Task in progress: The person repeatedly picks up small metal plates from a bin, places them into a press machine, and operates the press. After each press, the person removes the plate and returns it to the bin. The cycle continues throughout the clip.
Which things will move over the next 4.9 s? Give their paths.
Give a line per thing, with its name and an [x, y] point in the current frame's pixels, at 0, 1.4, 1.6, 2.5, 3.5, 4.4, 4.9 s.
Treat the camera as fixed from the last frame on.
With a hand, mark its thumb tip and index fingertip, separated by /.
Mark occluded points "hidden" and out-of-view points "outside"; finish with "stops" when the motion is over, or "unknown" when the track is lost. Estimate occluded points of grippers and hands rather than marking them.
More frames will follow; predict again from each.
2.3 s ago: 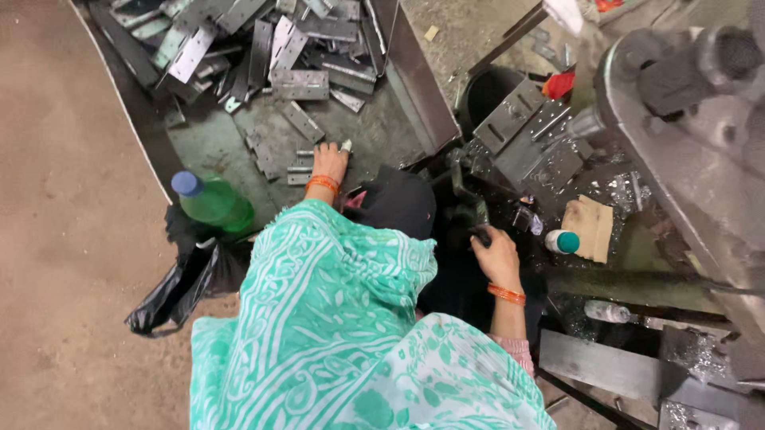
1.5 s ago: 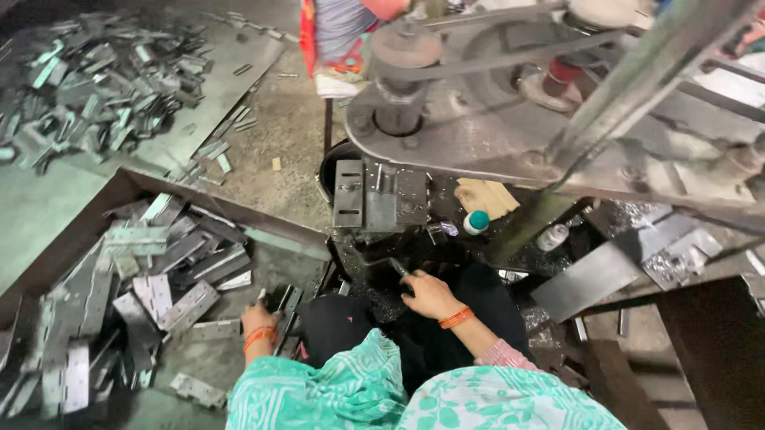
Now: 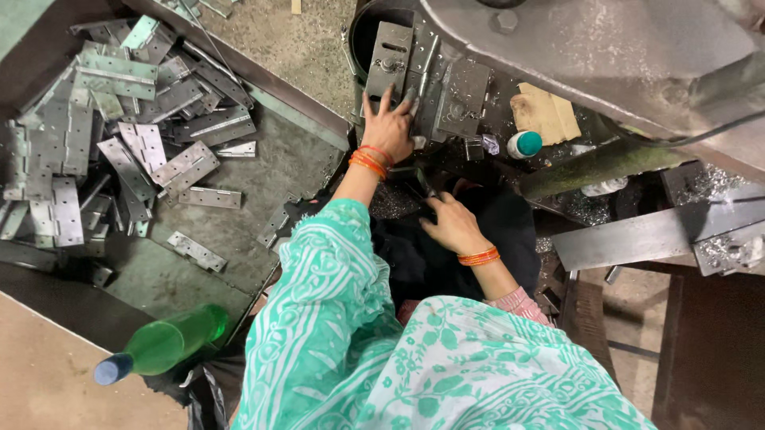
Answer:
metal press lever with black knob: [426, 188] [427, 204] [429, 205] [433, 202] [433, 186] stops
steel hinge plate: [412, 96] [429, 71] [429, 73] [436, 65] [436, 56] [428, 113] [450, 107]
left hand: [421, 140]/[415, 104] [430, 108]/[422, 93] [423, 111]/[421, 101] [434, 108]/[427, 96] [438, 101]/[427, 81] [420, 131]/[424, 118] [416, 100]/[409, 75]
right hand: [422, 223]/[428, 201] [425, 234]/[421, 212] [428, 233]/[423, 222] [430, 230]/[428, 218] [434, 216]/[440, 193] [443, 183]/[452, 167] [477, 132]/[486, 111]

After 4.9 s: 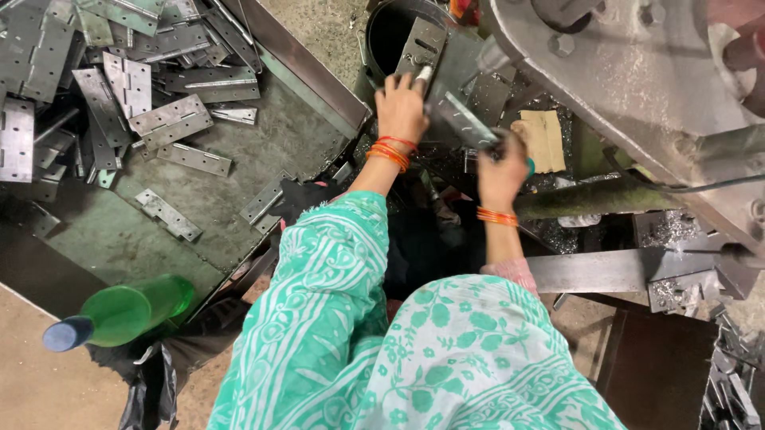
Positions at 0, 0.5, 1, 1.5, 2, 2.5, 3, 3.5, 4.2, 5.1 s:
metal press lever with black knob: [430, 191] [431, 187] [423, 209] [423, 212] [432, 192] [429, 207] [425, 209] [432, 189] [421, 181] [426, 192]
steel hinge plate: [465, 119] [444, 103] [447, 99] [453, 82] [461, 71] [462, 75] [467, 59] [462, 68] stops
steel hinge plate: [265, 205] [265, 205] [265, 205] [265, 205] [265, 205] [265, 205] [265, 205] [268, 201] [271, 194] [432, 130]
left hand: [430, 106]/[428, 80] [433, 150]/[428, 123] [438, 139]/[432, 115] [446, 119]/[439, 105] [456, 104]/[452, 86] [450, 126]/[442, 108] [455, 103]/[448, 84] [316, 131]/[302, 122] [270, 200]/[264, 164] [417, 121]/[417, 90]
right hand: [482, 149]/[496, 131] [434, 207]/[443, 179] [415, 241]/[417, 225] [417, 241]/[416, 226] [434, 219]/[442, 200] [421, 235]/[422, 221] [416, 233]/[418, 220] [432, 219]/[434, 206] [419, 216]/[422, 204] [423, 226]/[429, 208]

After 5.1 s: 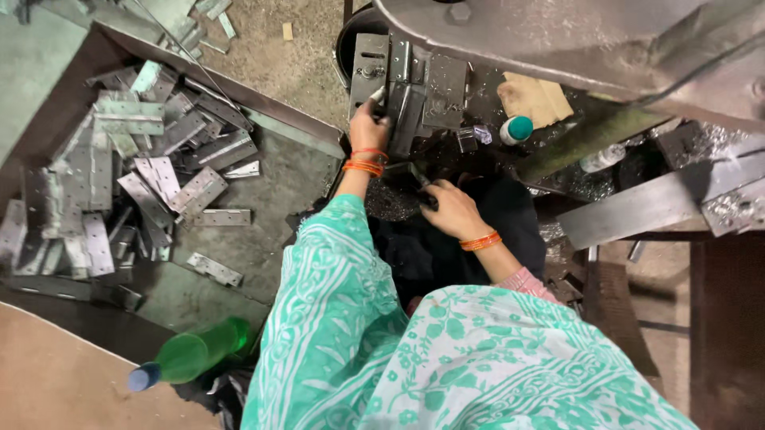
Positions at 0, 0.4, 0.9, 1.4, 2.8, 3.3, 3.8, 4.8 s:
metal press lever with black knob: [418, 177] [420, 179] [428, 196] [430, 178] [432, 177] [431, 193] [430, 181] [429, 177]
steel hinge plate: [402, 117] [404, 103] [408, 85] [410, 64] [417, 49] [417, 43] [412, 99] [441, 93]
left hand: [390, 114]/[380, 86] [414, 149]/[405, 109] [411, 126]/[403, 107] [419, 105]/[409, 85] [423, 86]/[416, 75] [426, 82]/[414, 71] [419, 137]/[413, 135] [408, 91]/[395, 70]
right hand: [423, 208]/[425, 190] [423, 210]/[425, 190] [431, 231]/[426, 216] [435, 210]/[438, 193] [438, 202]/[442, 181] [434, 224]/[432, 209] [431, 209]/[434, 192] [468, 113]/[475, 99]

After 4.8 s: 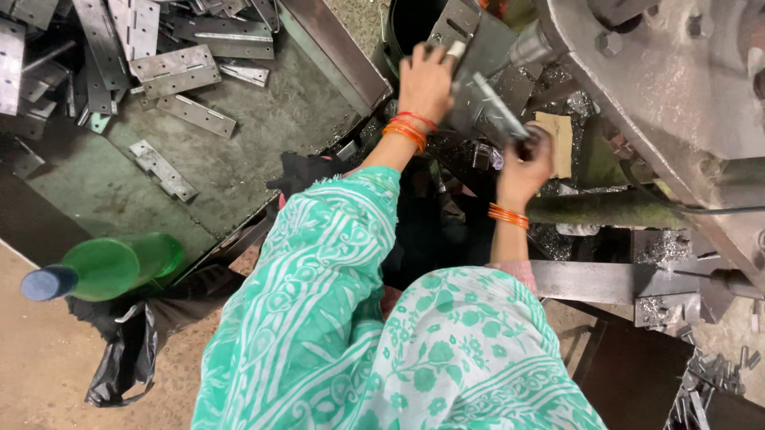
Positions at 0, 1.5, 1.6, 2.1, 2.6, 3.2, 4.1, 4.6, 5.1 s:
metal press lever with black knob: [439, 182] [431, 197] [432, 196] [440, 174] [427, 199] [428, 199] [429, 199] [442, 186] [428, 201]
steel hinge plate: [497, 110] [471, 85] [471, 85] [470, 88] [472, 87] [479, 73] [487, 63] [490, 60] [496, 53]
left hand: [461, 88]/[460, 60] [448, 120]/[449, 105] [449, 123]/[452, 103] [450, 123]/[450, 109] [458, 123]/[455, 106] [458, 107]/[458, 97] [471, 97]/[473, 82] [477, 102]/[472, 80] [480, 101]/[475, 71]
right hand: [505, 141]/[520, 131] [419, 228]/[424, 210] [421, 227]/[422, 217] [435, 208]/[448, 186] [415, 234]/[417, 219] [416, 227]/[421, 211] [419, 228]/[421, 216] [438, 214]/[447, 197] [415, 229]/[417, 215]

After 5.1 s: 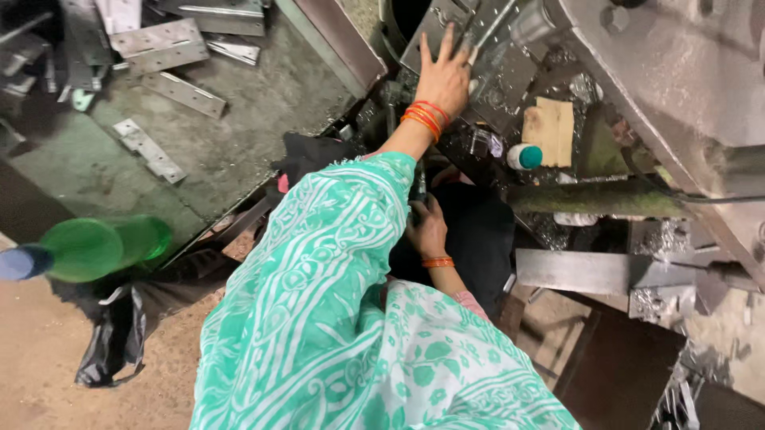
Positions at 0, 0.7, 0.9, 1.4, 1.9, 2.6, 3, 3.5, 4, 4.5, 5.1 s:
metal press lever with black knob: [420, 185] [444, 152] [444, 152] [444, 152] [444, 152] [444, 162] [439, 160] [426, 158] [430, 170] [421, 183] [421, 185]
steel hinge plate: [185, 93] [185, 93] [185, 93] [177, 97] [230, 138] [315, 51] [449, 79] [471, 59] [472, 58] [475, 52] [486, 40]
left hand: [475, 81]/[470, 49] [229, 104]/[202, 83] [211, 117]/[182, 91] [233, 111]/[218, 99] [235, 164]/[238, 136] [315, 72]/[299, 23] [433, 118]/[451, 94] [440, 115]/[460, 94] [448, 97]/[451, 71] [452, 92]/[452, 78] [461, 78]/[467, 59]
right hand: [407, 213]/[409, 199] [431, 223]/[411, 213] [421, 244]/[403, 236] [472, 286]/[449, 270] [526, 284]/[524, 272] [466, 198]/[471, 182] [445, 199]/[447, 180] [416, 208]/[438, 170] [422, 207]/[433, 185] [409, 218]/[414, 193] [406, 218]/[411, 201]

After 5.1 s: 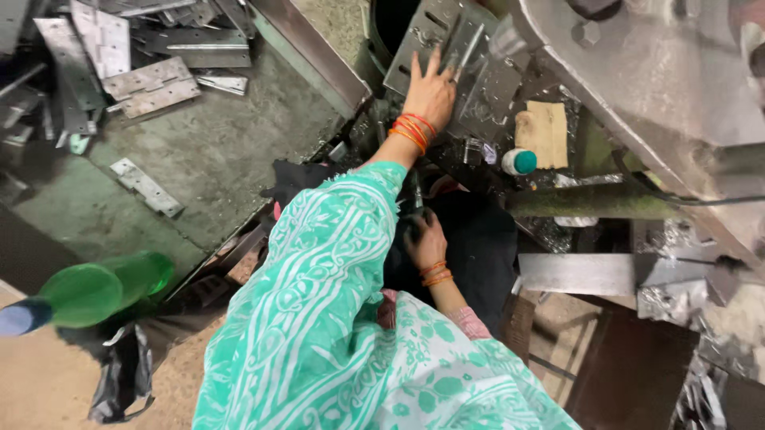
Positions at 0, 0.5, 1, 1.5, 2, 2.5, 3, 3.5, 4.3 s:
metal press lever with black knob: [417, 197] [427, 186] [422, 194] [425, 182] [427, 182] [427, 176] [427, 176] [420, 196] [425, 188]
steel hinge plate: [469, 53] [470, 43] [472, 43] [444, 95] [452, 102] [487, 127] [448, 92] [457, 82] [462, 65]
left hand: [447, 90]/[452, 71] [454, 83]/[450, 72] [459, 82]/[455, 59] [428, 131]/[424, 123] [440, 124]/[445, 111] [473, 109]/[473, 95] [439, 135]/[435, 105] [440, 125]/[437, 104] [446, 101]/[446, 85]
right hand: [405, 232]/[408, 214] [422, 215]/[432, 196] [413, 229]/[416, 212] [418, 216]/[425, 200] [419, 213]/[429, 194] [481, 155]/[492, 144] [435, 164]/[446, 127] [412, 225]/[413, 205] [418, 219]/[425, 197]

